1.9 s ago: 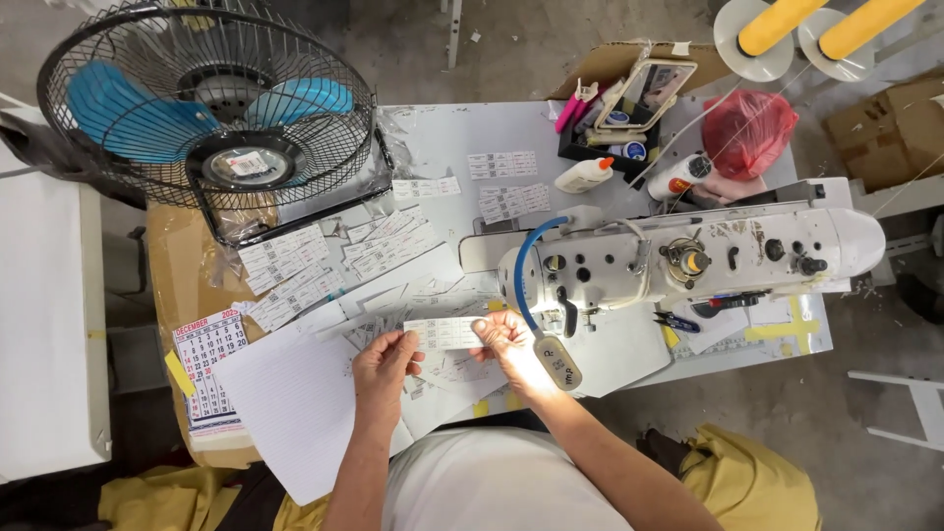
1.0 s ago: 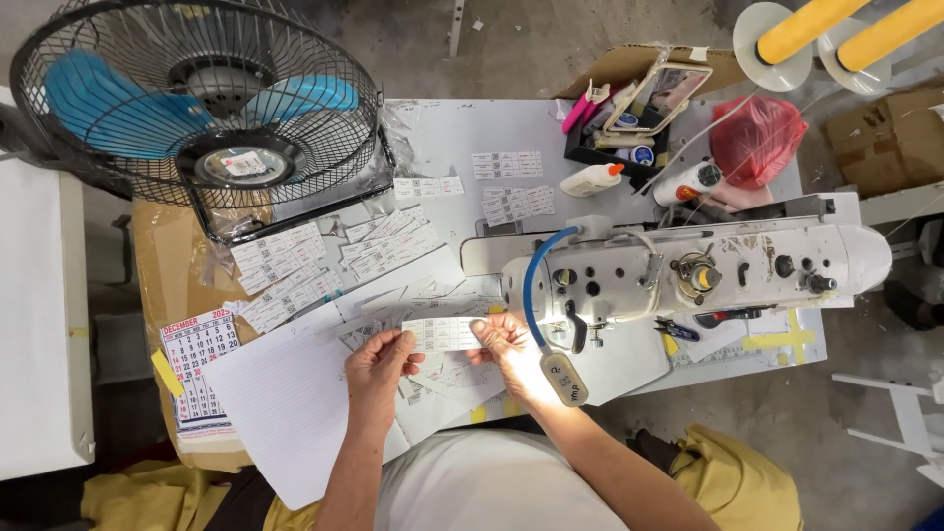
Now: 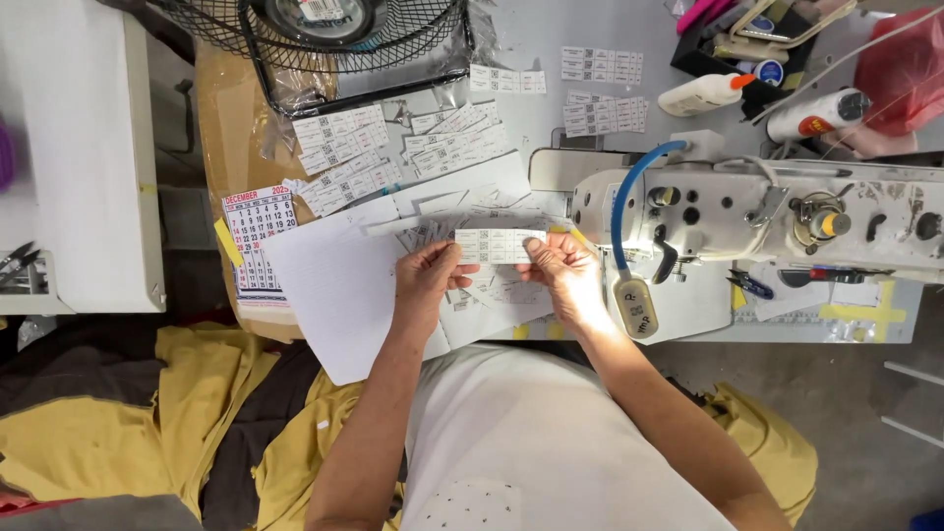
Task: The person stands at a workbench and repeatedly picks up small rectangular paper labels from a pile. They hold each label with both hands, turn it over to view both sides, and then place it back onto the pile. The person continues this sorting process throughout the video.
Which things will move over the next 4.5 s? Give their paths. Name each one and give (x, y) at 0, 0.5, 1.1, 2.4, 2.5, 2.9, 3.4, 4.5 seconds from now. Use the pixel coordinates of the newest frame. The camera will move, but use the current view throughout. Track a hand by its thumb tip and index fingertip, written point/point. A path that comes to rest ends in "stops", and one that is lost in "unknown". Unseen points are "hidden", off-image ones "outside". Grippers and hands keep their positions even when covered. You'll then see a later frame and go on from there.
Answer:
wide white printed paper label: (499, 246) (501, 250) (502, 250) (515, 138) (537, 133) (592, 132) (602, 128) (602, 128)
left hand: (461, 247)/(465, 246) (463, 251)/(465, 248) (462, 254)/(464, 246) (472, 148)/(468, 153) (498, 133)/(493, 132) (562, 123)/(559, 123) (539, 116)/(541, 106) (484, 253)/(486, 250)
right hand: (529, 239)/(529, 243) (534, 244)/(534, 244) (536, 247)/(536, 243) (545, 262)/(540, 259) (548, 261)/(541, 259) (547, 261)/(540, 261) (565, 278)/(561, 271) (521, 263)/(526, 252)

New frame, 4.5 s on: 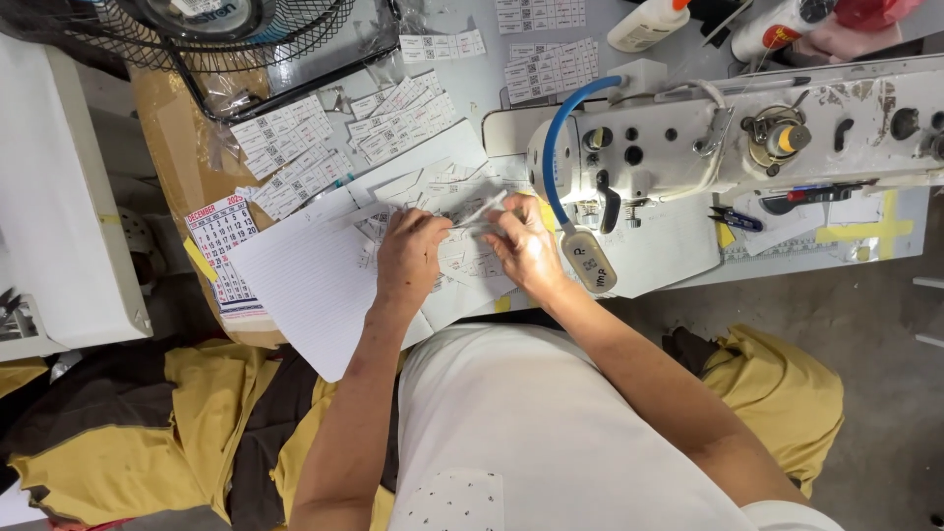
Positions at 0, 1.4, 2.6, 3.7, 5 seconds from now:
white printed paper label: (475, 214) (479, 231) (460, 221) (542, 11) (545, 17)
wide white printed paper label: hidden (484, 229) (507, 217) (504, 237) (485, 221)
left hand: (445, 229)/(448, 226) (457, 257)/(445, 232) (417, 236)/(418, 236) outside/(507, 4) (447, 245)/(443, 240)
right hand: (487, 234)/(490, 222) (485, 233)/(489, 230) (489, 232)/(493, 232) (504, 237)/(504, 254) (479, 230)/(489, 243)

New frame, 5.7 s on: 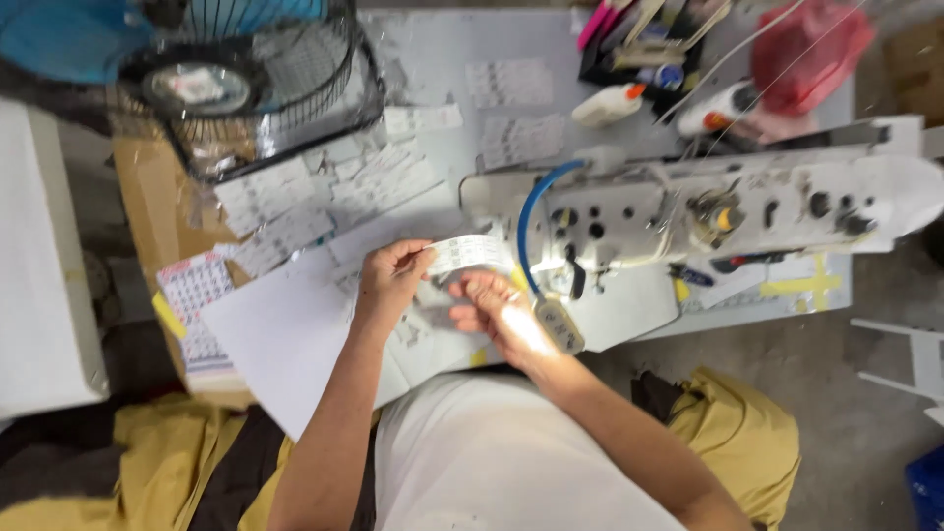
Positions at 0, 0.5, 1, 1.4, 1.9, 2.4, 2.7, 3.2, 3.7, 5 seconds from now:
wide white printed paper label: (466, 254) (522, 52) (508, 80) stops
left hand: (439, 247)/(437, 241) (486, 63)/(486, 74) (438, 96)/(430, 113) (425, 295)/(421, 272) (449, 283)/(438, 277) (429, 290)/(424, 296) (416, 291)/(420, 289) (416, 290)/(433, 266) (412, 288)/(413, 265) (411, 300)/(406, 277)
right hand: (469, 281)/(465, 283) (498, 297)/(487, 296) (504, 304)/(497, 297) (482, 315)/(485, 291) (474, 326)/(470, 294) (479, 317)/(480, 293) (478, 313)/(480, 296) (460, 293)/(461, 288) (475, 272)/(478, 280) (465, 288)/(465, 284)

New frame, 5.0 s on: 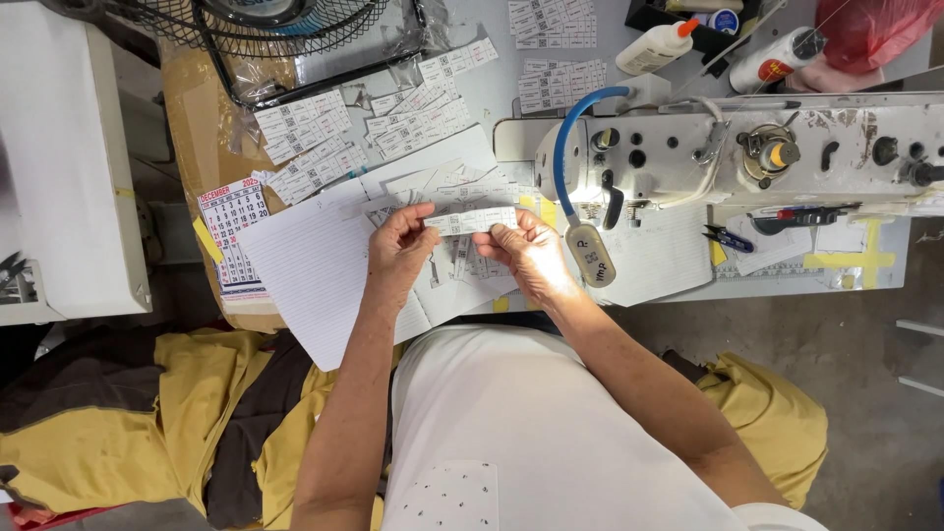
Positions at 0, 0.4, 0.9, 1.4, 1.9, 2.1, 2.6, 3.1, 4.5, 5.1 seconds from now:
white printed paper label strip: (469, 221) (467, 223) (465, 207) (428, 115) stops
narrow white paper label strip: hidden hidden hidden hidden hidden (426, 201) (435, 191) (472, 239) (478, 237) (477, 233)
left hand: (437, 231)/(433, 209) (432, 232)/(428, 210) (428, 210)/(428, 204) (400, 126)/(398, 122) (425, 220)/(435, 203) (431, 228)/(432, 230) (421, 220)/(423, 224) (448, 247)/(451, 240) (440, 235)/(442, 229) (440, 229)/(441, 224)
right hand: (492, 222)/(492, 219) (492, 227)/(489, 220) (494, 230)/(489, 221) (501, 243)/(496, 235) (502, 255)/(498, 247) (493, 257)/(489, 250) (486, 260)/(485, 253) (487, 224)/(483, 227) (493, 240)/(490, 226) (497, 238)/(490, 223)

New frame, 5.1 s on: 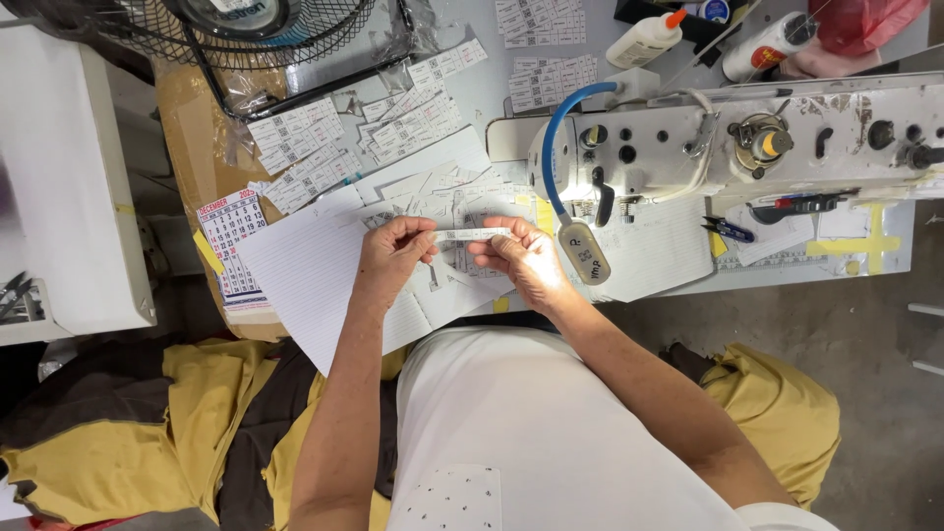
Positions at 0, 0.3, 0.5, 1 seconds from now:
narrow white paper label strip: (472, 235) (439, 161) (417, 119) (406, 111)
left hand: (434, 233)/(436, 228) (411, 172)/(412, 166) (392, 139)/(393, 131) (372, 180)/(376, 179)
right hand: (493, 239)/(485, 224) (493, 235)/(488, 224) (499, 240)/(494, 231) (506, 248)/(501, 239)

